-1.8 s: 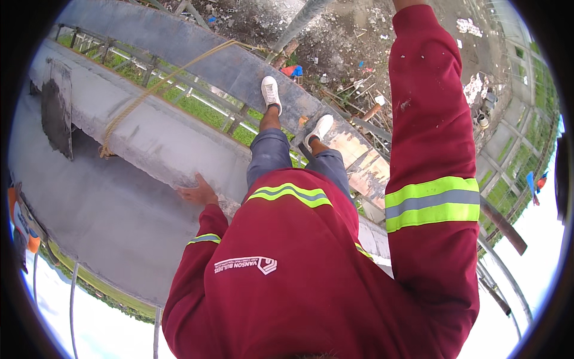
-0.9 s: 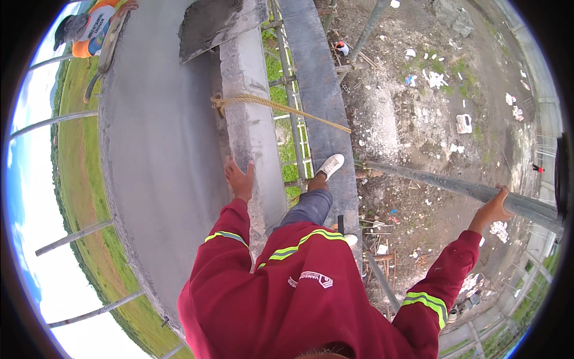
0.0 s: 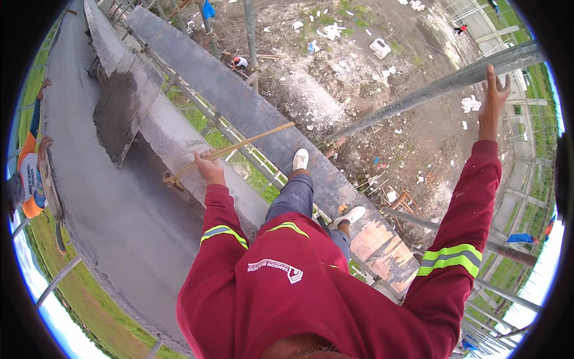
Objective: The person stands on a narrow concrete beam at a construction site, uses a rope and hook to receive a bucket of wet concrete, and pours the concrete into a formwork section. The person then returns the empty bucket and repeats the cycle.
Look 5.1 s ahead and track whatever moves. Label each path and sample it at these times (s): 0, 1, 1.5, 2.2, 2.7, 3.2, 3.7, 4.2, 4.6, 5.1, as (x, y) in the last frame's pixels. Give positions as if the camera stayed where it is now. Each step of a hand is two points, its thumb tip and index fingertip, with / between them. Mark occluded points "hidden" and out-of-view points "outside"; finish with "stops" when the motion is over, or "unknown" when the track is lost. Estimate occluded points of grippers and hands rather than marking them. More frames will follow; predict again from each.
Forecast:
metal pulley block with hook: (171, 180) (164, 177) (160, 177) (338, 63) (433, 46) (442, 68) (414, 100) (458, 157) (469, 194) (423, 195)
yellow rope: (235, 146) (218, 155) (225, 155) (305, 74) (381, 85) (391, 98) (381, 114) (417, 156) (427, 183) (392, 177)
left hand: (192, 151)/(201, 156) (153, 179)/(160, 170) (162, 166)/(170, 164) (344, 64)/(347, 79) (444, 54)/(439, 59) (451, 57)/(448, 58) (472, 71)/(466, 51) (447, 43)/(442, 32) (470, 82)/(462, 61) (431, 188)/(428, 191)
right hand: (484, 68)/(499, 75) (490, 67)/(487, 65) (492, 63)/(488, 66) (482, 52)/(484, 53) (486, 64)/(484, 60) (443, 67)/(429, 62) (432, 92)/(424, 92) (461, 153)/(455, 153) (468, 188)/(461, 189) (427, 202)/(425, 200)

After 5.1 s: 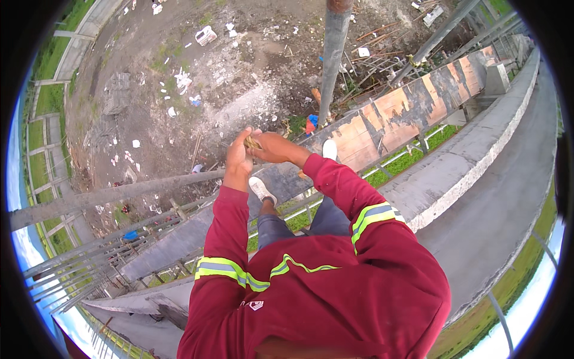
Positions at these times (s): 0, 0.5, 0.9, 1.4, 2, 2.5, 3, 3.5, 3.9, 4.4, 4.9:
metal pulley block with hook: (252, 143) (248, 69) outside (373, 56) outside outside (416, 13) outside outside outside (457, 29)
yellow rope: (254, 145) (271, 103) (308, 48) (361, 69) (350, 30) (379, 25) (419, 35) (432, 33) (429, 27) outside (455, 46)
left hand: (245, 129)/(253, 129) (246, 67)/(250, 66) outside outside outside outside outside outside/(413, 10) outside outside outside
right hand: (249, 153)/(253, 147) (352, 44)/(338, 53) outside (367, 28)/(369, 36) outside outside (414, 6)/(414, 12) outside/(412, 7) (463, 15)/(449, 18) outside (453, 20)/(452, 23)

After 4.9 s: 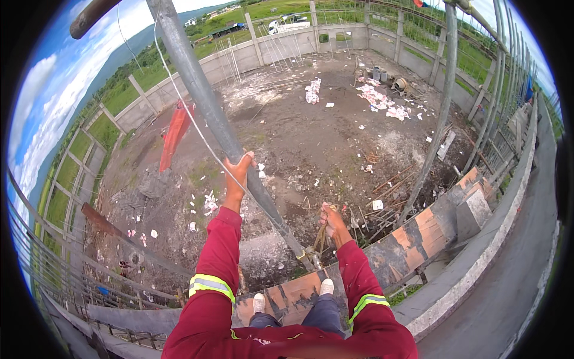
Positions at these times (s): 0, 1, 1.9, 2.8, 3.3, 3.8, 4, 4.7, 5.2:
metal pulley block with hook: (330, 212) (363, 187) (399, 221) (494, 218) (499, 283) (482, 287) (476, 289) (456, 292) (464, 296)
yellow rope: (320, 237) (343, 238) (394, 228) (471, 240) (451, 269) (413, 264) (408, 261) (423, 267) (431, 267)
left hand: (252, 153)/(246, 152) (263, 149)/(254, 144) (219, 162)/(217, 167) (216, 154)/(213, 160) (211, 153)/(208, 159) (225, 162)/(214, 163) (231, 160)/(217, 161) (217, 156)/(208, 158) (203, 159)/(200, 161)
right hand: (324, 201)/(323, 206) (382, 175)/(381, 188) (396, 223)/(395, 235) (498, 228)/(490, 235) (501, 278)/(498, 279) (456, 283)/(453, 283) (456, 279)/(453, 278) (458, 287)/(456, 286) (473, 292)/(469, 292)

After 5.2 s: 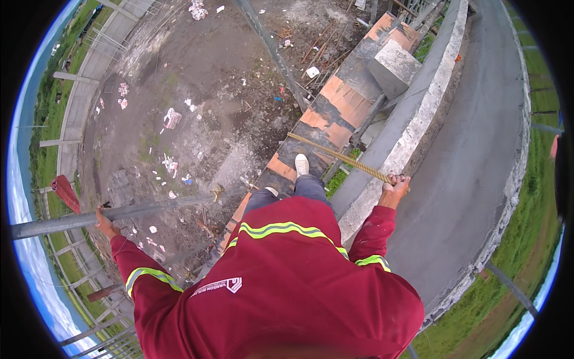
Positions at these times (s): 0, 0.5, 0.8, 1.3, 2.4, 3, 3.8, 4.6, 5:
metal pulley block with hook: (397, 182) (372, 119) (264, 102) (264, 162) (233, 17) (281, 12) (356, 0) outside outside
yellow rope: (341, 157) (309, 144) (277, 132) (281, 139) (269, 61) (256, 24) (349, 23) outside outside
left hand: (98, 207)/(99, 206) (103, 210)/(101, 215) (194, 200)/(205, 197) (250, 163)/(260, 162) (223, 16)/(231, 21) (246, 14)/(252, 28) outside (222, 2)/(213, 7) (217, 13)/(208, 20)
right hand: (410, 175)/(404, 177) (371, 125)/(361, 139) (286, 116)/(289, 128) (265, 170)/(266, 163) (283, 16)/(276, 30) (294, 5)/(281, 8) (346, 7)/(355, 0) outside outside

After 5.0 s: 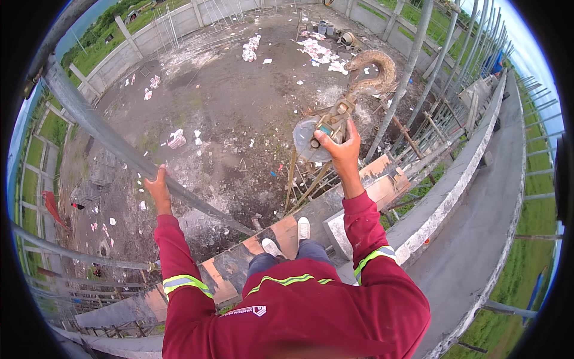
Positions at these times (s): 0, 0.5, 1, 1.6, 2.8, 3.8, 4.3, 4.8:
metal pulley block with hook: (327, 130) (326, 61) (325, 36) (317, 32) (303, 30) (322, 56) (317, 62) (317, 62)
yellow rope: (292, 175) (295, 148) (306, 115) (294, 106) (301, 121) (304, 138) (316, 120) (291, 132)
left hand: (163, 166)/(157, 166) (163, 165)/(157, 165) (157, 173)/(150, 173) (158, 176)/(151, 175) outside (125, 125)/(111, 135) (123, 132)/(115, 136) (136, 125)/(120, 131)
right hand: (319, 130)/(332, 115) (308, 69)/(323, 62) (305, 43)/(329, 39) (297, 36)/(323, 35) (282, 40)/(308, 34) (303, 65)/(331, 50) (309, 119)/(317, 113) (179, 176)/(174, 151)

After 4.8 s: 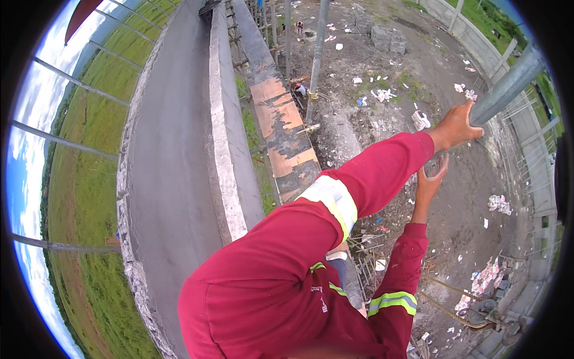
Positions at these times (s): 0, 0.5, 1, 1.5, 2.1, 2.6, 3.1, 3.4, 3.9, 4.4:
left hand: (482, 134)/(474, 109) (258, 150)/(251, 144) (233, 134)/(216, 132) (230, 140)/(212, 137) (229, 94)/(214, 97) (218, 70)/(205, 72) (219, 43)/(211, 45) (220, 33)/(209, 34) (224, 47)/(210, 49) (226, 38)/(214, 43)
right hand: (421, 162)/(443, 159) (447, 153)/(453, 157) (463, 179)/(470, 203) (326, 123)/(332, 130) (285, 4)/(293, 5) outside outside outside/(330, 4) (278, 33)/(283, 38) outside/(271, 1)

